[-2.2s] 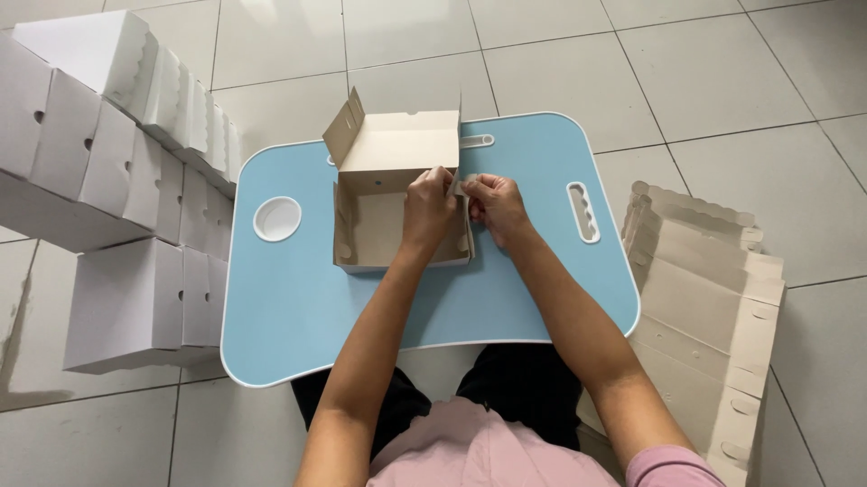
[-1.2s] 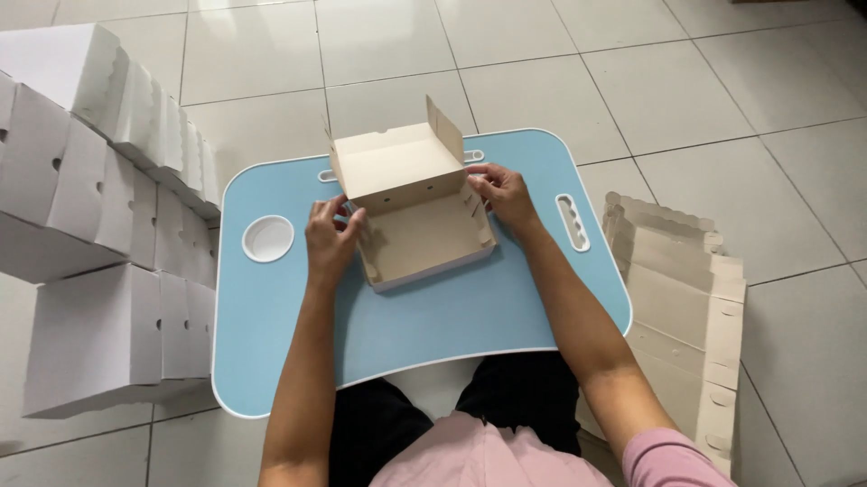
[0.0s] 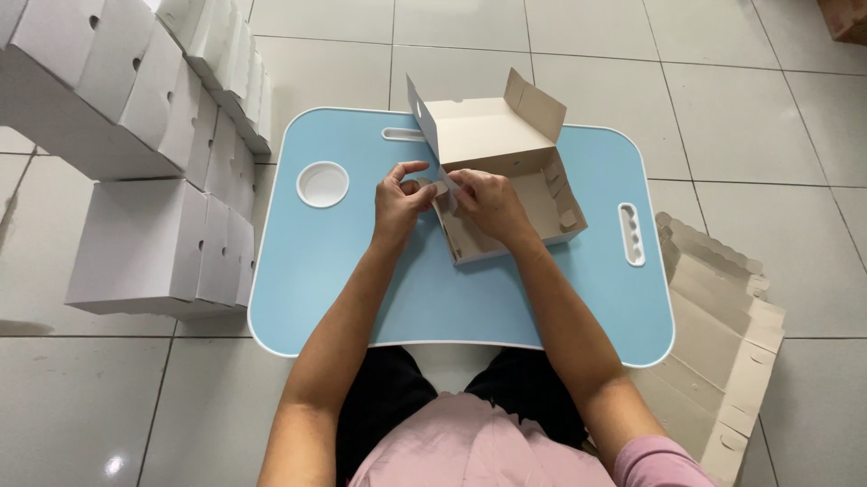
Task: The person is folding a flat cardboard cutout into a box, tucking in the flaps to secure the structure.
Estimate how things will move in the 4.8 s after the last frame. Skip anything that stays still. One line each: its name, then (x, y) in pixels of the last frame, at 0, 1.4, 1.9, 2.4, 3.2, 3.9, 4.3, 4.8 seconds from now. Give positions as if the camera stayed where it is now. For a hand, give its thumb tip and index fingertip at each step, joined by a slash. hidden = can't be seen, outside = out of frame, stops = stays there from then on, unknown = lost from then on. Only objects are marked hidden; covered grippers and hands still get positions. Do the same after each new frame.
white cardboard box with hinged lid: (501, 173) (500, 175) (495, 170) (470, 181) (477, 194) (467, 193) (455, 202) (445, 183)
left hand: (437, 190)/(428, 165) (440, 190)/(428, 160) (434, 182)/(421, 174) (422, 169)/(397, 146) (430, 172)/(436, 160) (524, 244)/(500, 198) (484, 216)/(482, 223) (506, 201)/(521, 194)
right hand: (457, 190)/(448, 178) (452, 193)/(446, 180) (453, 195)/(442, 184) (473, 184)/(458, 173) (540, 153)/(524, 160) (497, 202)/(534, 176) (473, 231)/(498, 209) (547, 197)/(532, 188)

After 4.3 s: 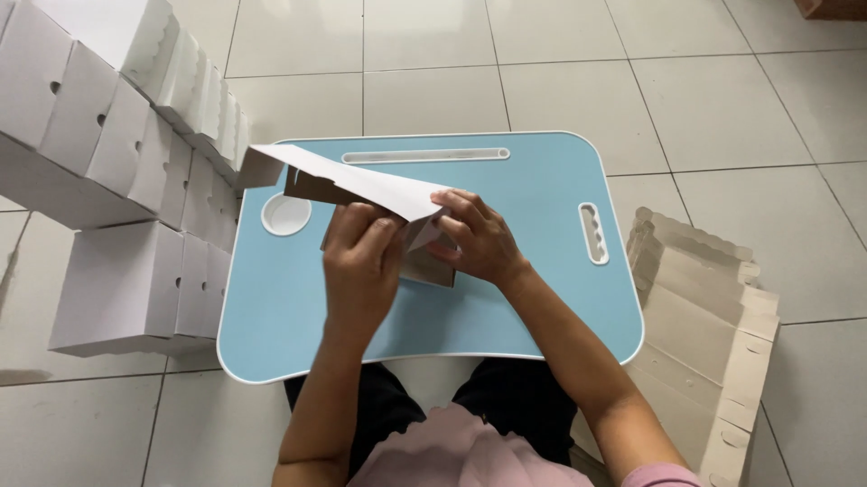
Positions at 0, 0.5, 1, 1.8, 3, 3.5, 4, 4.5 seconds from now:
white cardboard box with hinged lid: (386, 216) (372, 200) (378, 207) (379, 228) (391, 227) (422, 213) (437, 229) (422, 232)
left hand: (405, 227)/(403, 235) (432, 211)/(445, 203) (455, 209)/(460, 200) (455, 212)/(459, 208) (445, 229)/(445, 200) (369, 225)/(319, 162) (402, 236)/(357, 184) (407, 247)/(389, 234)
right hand: (418, 242)/(434, 219) (472, 202)/(461, 196) (462, 202)/(464, 196) (459, 204)/(462, 198) (460, 199)/(484, 179) (491, 158)/(497, 153) (355, 297)/(392, 230) (416, 211)/(440, 229)

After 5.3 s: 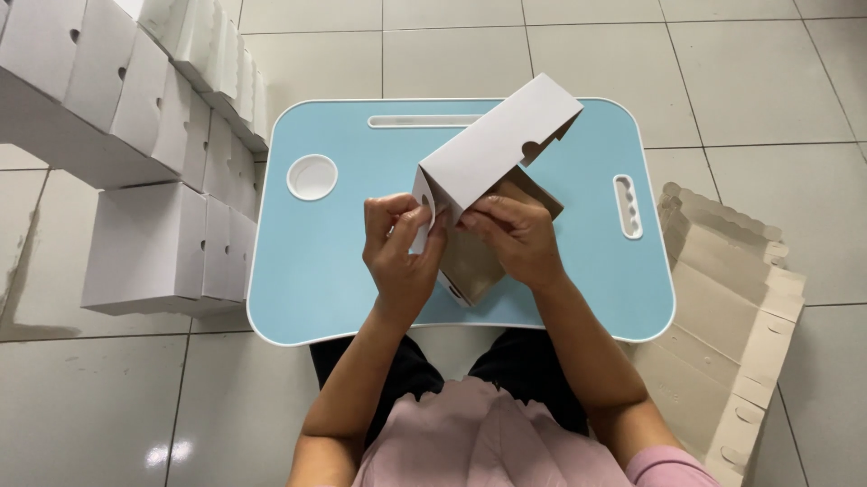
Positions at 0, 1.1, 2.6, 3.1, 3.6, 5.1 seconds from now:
white cardboard box with hinged lid: (490, 187) (481, 187) (439, 174) (439, 175) (472, 176) (473, 187)
left hand: (444, 207)/(440, 216) (421, 214)/(394, 164) (371, 173)/(377, 166) (380, 168)/(367, 177) (398, 184)/(393, 170) (389, 197)/(391, 175)
right hand: (463, 218)/(460, 218) (553, 177)/(570, 155) (509, 156)/(511, 174) (485, 205)/(495, 230) (388, 170)/(399, 180) (424, 217)/(422, 203)

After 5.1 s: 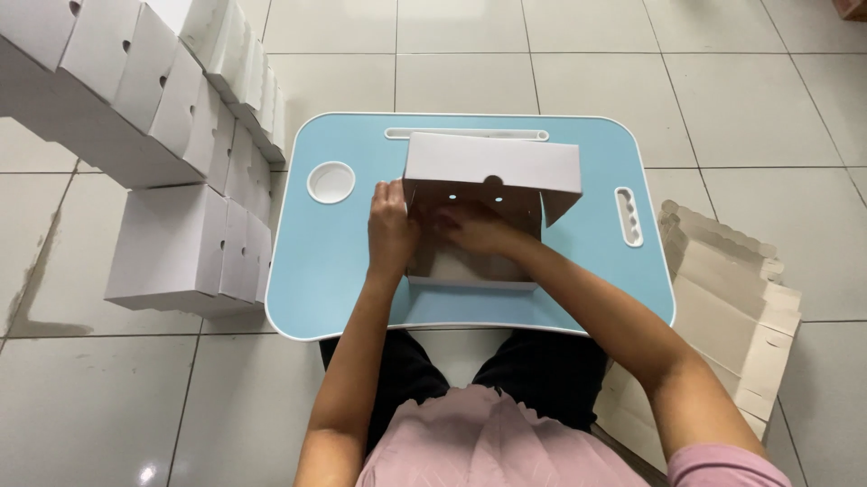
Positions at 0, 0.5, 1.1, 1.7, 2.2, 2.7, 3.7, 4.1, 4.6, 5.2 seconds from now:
white cardboard box with hinged lid: (485, 203) (458, 217) (472, 200) (459, 213) (462, 223) (455, 202) (154, 233) (158, 201) stops
left hand: (405, 211)/(408, 190) (391, 192)/(394, 170) (393, 187)/(402, 165) (360, 198)/(371, 148) (423, 235)/(407, 193) (409, 226)/(383, 196) (153, 273)/(114, 291) (127, 224)/(67, 253) unknown
right hand: (438, 231)/(435, 218) (539, 246)/(545, 179) (542, 176)/(531, 151) (552, 209)/(519, 167) (485, 251)/(483, 215) (502, 210)/(494, 183) (296, 216)/(276, 202) (300, 206)/(281, 204) stops

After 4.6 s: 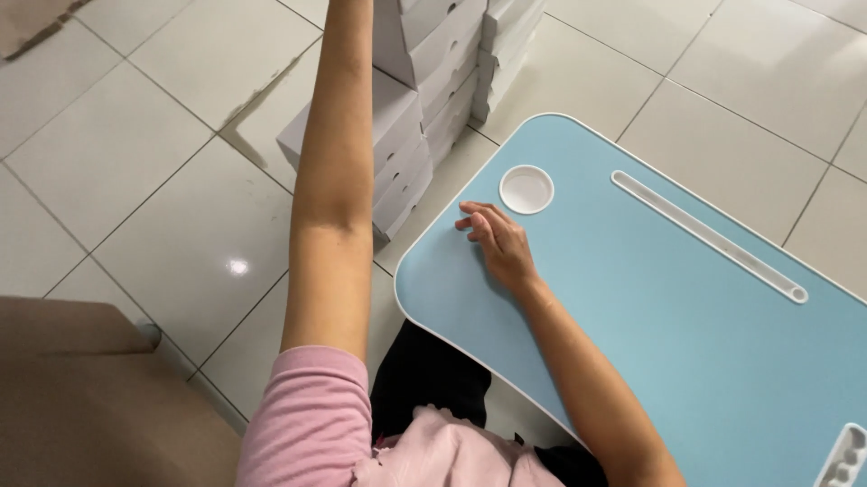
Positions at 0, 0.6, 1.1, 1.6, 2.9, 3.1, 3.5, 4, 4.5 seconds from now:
flat cardboard box cutout: outside outside outside outside outside outside outside (749, 360) (668, 288)
right hand: (476, 211)/(458, 204) (476, 209)/(463, 197) (611, 239)/(625, 214) outside outside outside outside (684, 237)/(702, 208) (683, 353)/(697, 318)

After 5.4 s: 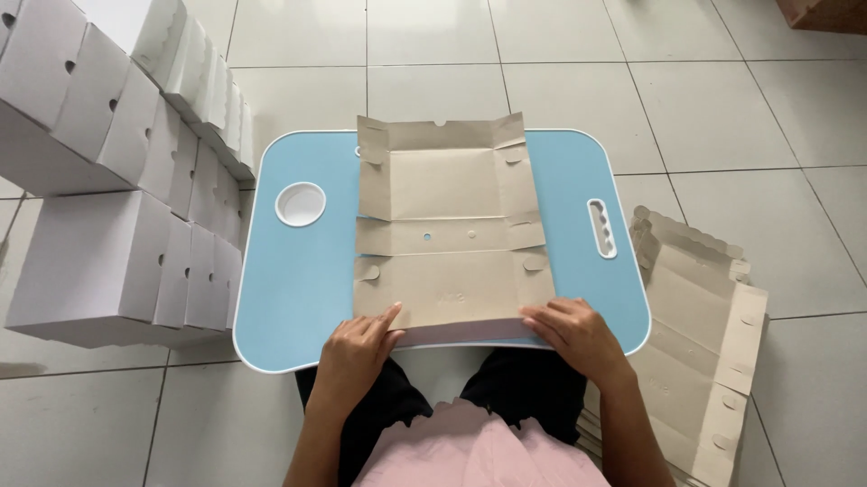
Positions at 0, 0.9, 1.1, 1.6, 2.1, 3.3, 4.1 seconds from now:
flat cardboard box cutout: (450, 233) (449, 230) (451, 230) (451, 237) (447, 216) (436, 198) (437, 208)
left hand: (398, 334)/(394, 305) (414, 354)/(405, 303) (438, 347)/(448, 302) (385, 350)/(393, 314) (367, 275)/(346, 232) (479, 236)/(474, 198) (468, 220)/(464, 195)
right hand: (528, 322)/(525, 311) (503, 356)/(525, 296) (461, 368)/(469, 305) (537, 344)/(535, 302) (559, 259)/(563, 237) (475, 144)/(468, 130) (471, 178)/(475, 181)

